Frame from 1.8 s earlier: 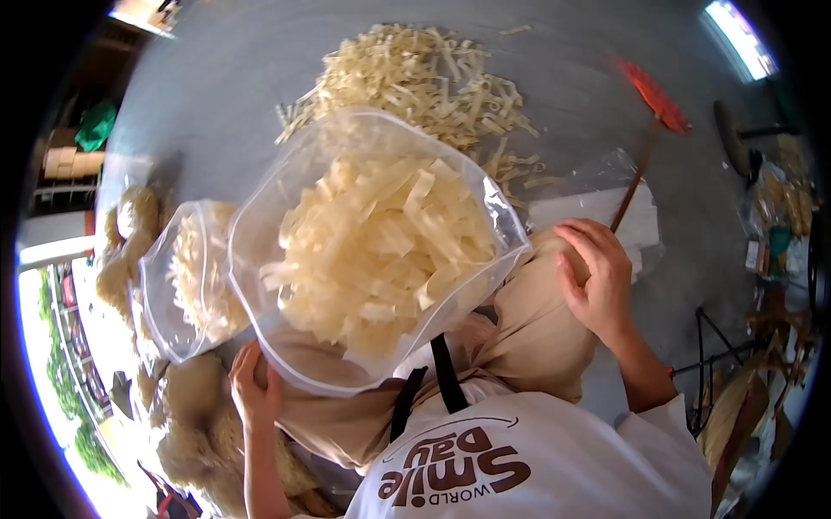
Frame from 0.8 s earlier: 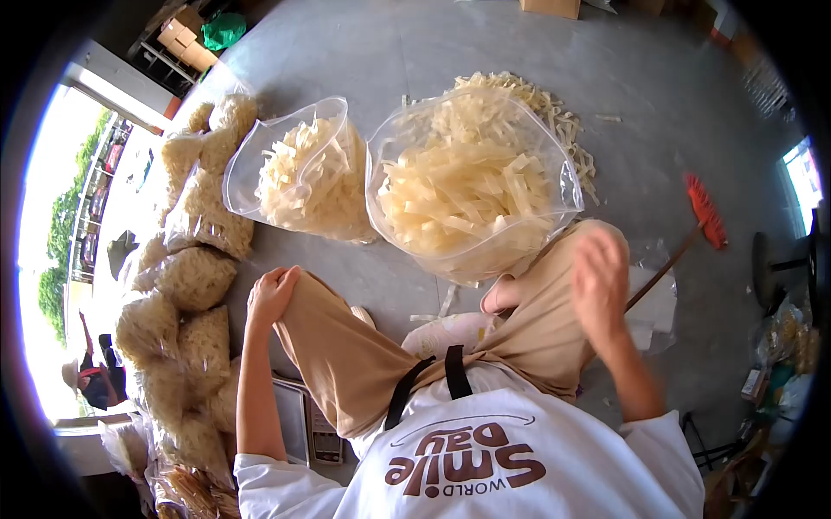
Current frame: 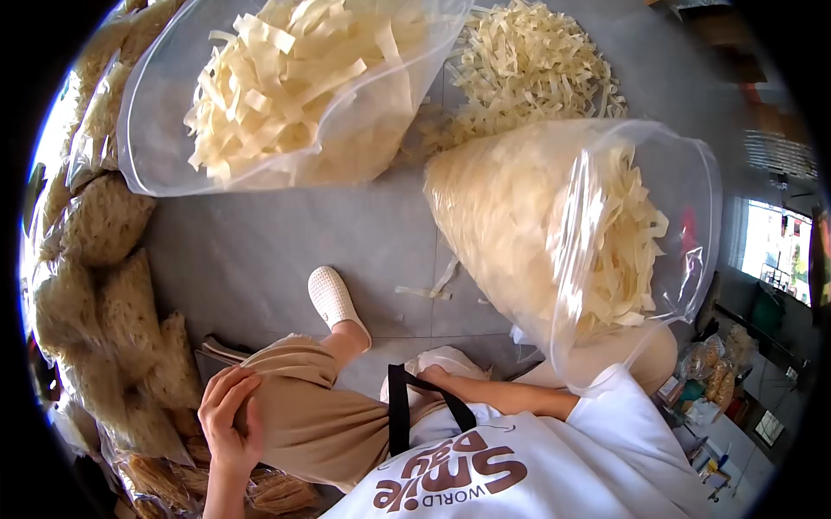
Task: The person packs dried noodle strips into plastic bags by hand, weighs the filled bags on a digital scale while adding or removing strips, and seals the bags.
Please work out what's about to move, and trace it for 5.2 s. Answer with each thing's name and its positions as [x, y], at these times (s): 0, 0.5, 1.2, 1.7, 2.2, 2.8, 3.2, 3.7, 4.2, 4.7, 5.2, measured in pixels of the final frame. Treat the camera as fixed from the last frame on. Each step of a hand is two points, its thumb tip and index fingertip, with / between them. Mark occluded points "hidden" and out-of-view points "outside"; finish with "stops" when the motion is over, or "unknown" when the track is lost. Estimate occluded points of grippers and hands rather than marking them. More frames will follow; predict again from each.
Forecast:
clear zip bag of noodle strips: [299, 88] [299, 88] [299, 88] [299, 88] [299, 88] [299, 88] [299, 88] [308, 90] [277, 114] [213, 310] [169, 402]
small bunch of noodle strips: [435, 283] [435, 283] [432, 278] [427, 270] [403, 232] [407, 242] stops
left hand: [253, 400]/[253, 383] [250, 437]/[253, 418] [242, 433]/[244, 415] [237, 431]/[238, 413] [238, 433]/[238, 417] [240, 435]/[240, 425] [244, 439]/[246, 428] [124, 207]/[105, 187] [141, 231]/[148, 239] [151, 439]/[161, 441] outside
right hand: [421, 399]/[400, 373] [477, 317]/[480, 294] [431, 305]/[441, 282] [421, 297]/[446, 266] [405, 256]/[395, 235] [406, 294]/[396, 263] [390, 365]/[370, 332] [376, 6]/[498, 24] [353, 43]/[352, 60] [149, 277]/[159, 291] unknown

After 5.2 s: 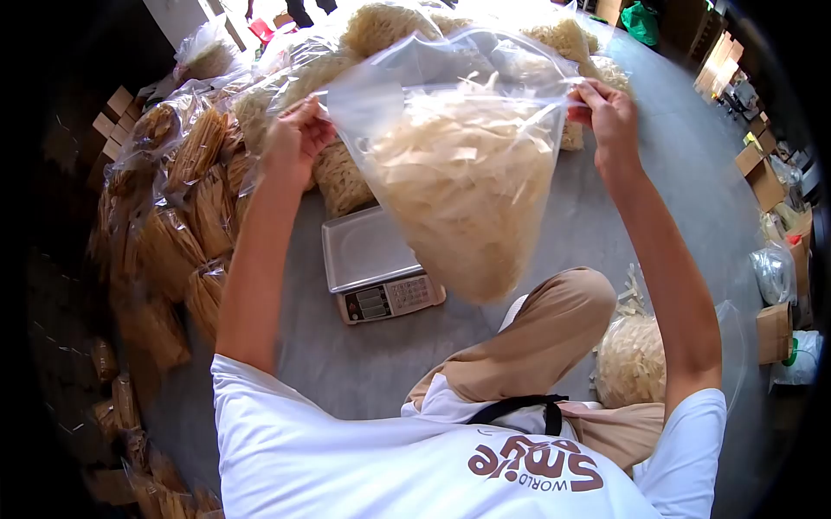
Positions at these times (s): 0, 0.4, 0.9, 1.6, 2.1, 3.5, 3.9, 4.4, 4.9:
clear zip bag of noodle strips: [457, 175] [362, 174] [352, 203] [360, 201] stops
left hand: [310, 97]/[318, 104] [226, 144]/[235, 145] [240, 201]/[249, 206] [220, 214]/[217, 212] [250, 190]/[216, 178] [610, 298]/[618, 290] [612, 299]/[616, 291] [631, 291]/[631, 286] [612, 294]/[613, 286]
right hand: [581, 81]/[568, 88] [470, 105]/[457, 112] [427, 169]/[424, 180] [565, 179]/[560, 166] [594, 219]/[588, 206] [570, 395]/[578, 389] [629, 430]/[630, 433] [607, 438]/[607, 441] [685, 423]/[685, 426]

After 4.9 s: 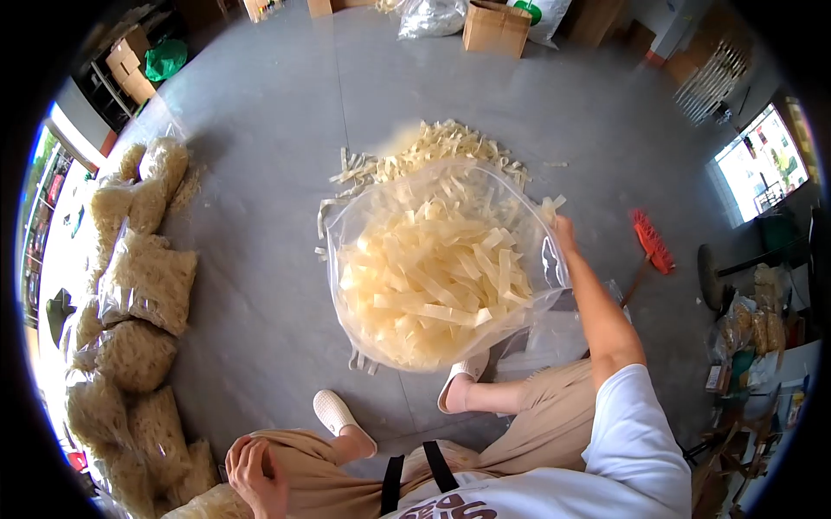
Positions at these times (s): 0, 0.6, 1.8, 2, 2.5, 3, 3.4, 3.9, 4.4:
small bunch of noodle strips: [362, 362] [362, 362] [362, 362] [362, 362] [362, 362] [362, 362] [357, 355] [352, 345] [126, 488]
handful of noodle strips: [552, 208] [281, 249] hidden hidden hidden hidden hidden hidden hidden
left hand: [269, 454]/[263, 446] [275, 480]/[273, 483] [283, 473]/[277, 466] [287, 473]/[281, 468] [271, 485]/[263, 477] [262, 468]/[256, 462] [260, 459]/[257, 453] [263, 459]/[257, 451] [277, 473]/[268, 468]
right hand: [538, 226]/[542, 224] [294, 298]/[291, 276] unknown

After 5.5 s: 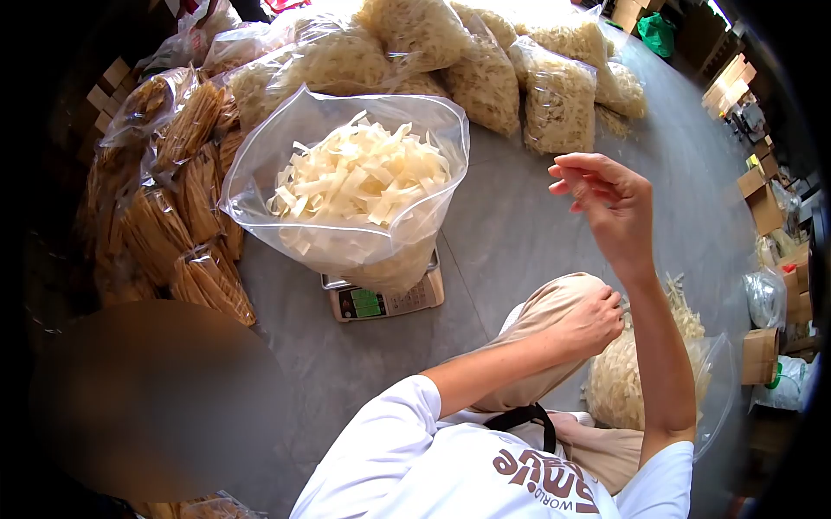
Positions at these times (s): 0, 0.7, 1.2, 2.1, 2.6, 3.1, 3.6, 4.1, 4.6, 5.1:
short curled noodle strip: hidden hidden hidden [607, 319] [602, 316] [609, 289] [596, 288] stops
long flat noodle strip: [638, 299] [638, 299] [638, 299] [638, 299] [638, 299] [638, 299] [588, 308] [614, 235] [426, 110] [419, 175]
left hand: [608, 334]/[608, 323] [600, 317]/[601, 310] [600, 310]/[606, 303] [597, 284]/[597, 278] [592, 300]/[598, 292] [593, 292]/[597, 286] [596, 296]/[600, 287] [602, 317]/[599, 307] [608, 317]/[611, 299] [600, 324]/[598, 315]
right hand: [571, 173]/[560, 161] [659, 259]/[656, 252] [595, 322]/[612, 316] [591, 325]/[594, 321] [598, 328]/[601, 326] [605, 306]/[611, 297] [581, 322]/[583, 325] [628, 252]/[628, 255] [428, 171]/[410, 163] [579, 166]/[568, 155]

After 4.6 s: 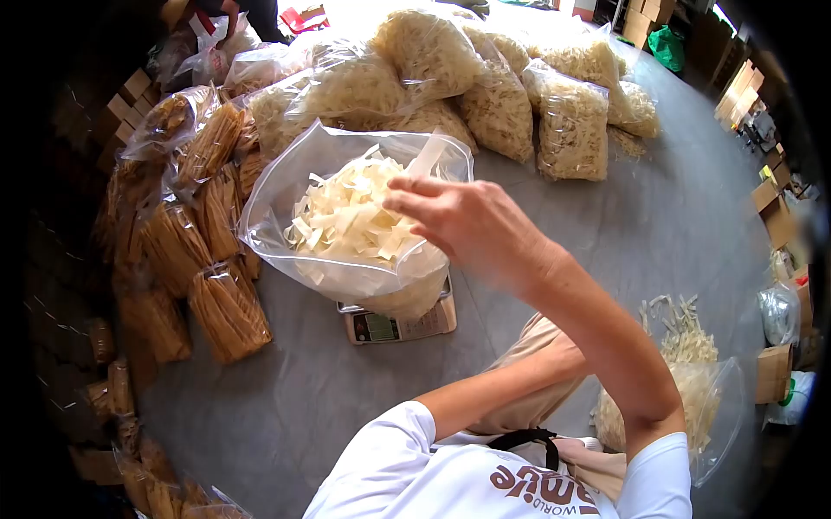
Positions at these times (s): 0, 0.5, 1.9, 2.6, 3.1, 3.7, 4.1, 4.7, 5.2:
clear zip bag of noodle strips: [361, 221] [361, 221] [361, 221] [439, 220] [625, 240] [615, 361] [611, 385] [600, 388] [604, 385]
long flat noodle strip: [426, 156] [423, 216] hidden hidden hidden hidden hidden hidden hidden
left hand: [611, 348]/[615, 330] [604, 354]/[602, 345] [549, 301]/[565, 286] [367, 152]/[367, 173] [590, 118]/[588, 137] [621, 300]/[616, 309] [615, 320]/[609, 327] [571, 393]/[560, 391] [565, 467]/[553, 454]
right hand: [430, 213]/[412, 206] [577, 205]/[565, 195] [606, 243]/[599, 231] [566, 231]/[557, 231] [718, 286]/[706, 291] [660, 415]/[647, 419] [655, 460]/[643, 453] [594, 475]/[592, 471] [590, 472]/[591, 469]

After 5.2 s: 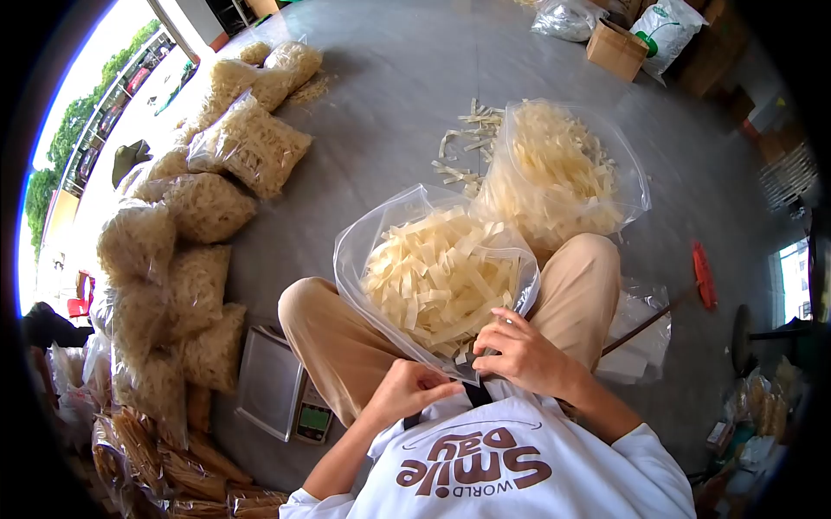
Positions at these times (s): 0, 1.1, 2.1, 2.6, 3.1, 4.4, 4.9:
clear zip bag of noodle strips: [438, 279] [437, 276] [427, 269] [431, 272] [433, 261] [441, 288] [444, 275]
left hand: [459, 389]/[446, 386] [469, 381]/[455, 392] [453, 383]/[442, 398] [462, 394]/[449, 403] [466, 345]/[456, 352] [461, 389]/[444, 402] [458, 385]/[453, 390]
right hand: [486, 369]/[483, 365] [487, 362]/[480, 351] [458, 350]/[450, 347] [457, 332]/[452, 329] [460, 337]/[459, 331] [450, 169]/[442, 162] [463, 374]/[457, 369]

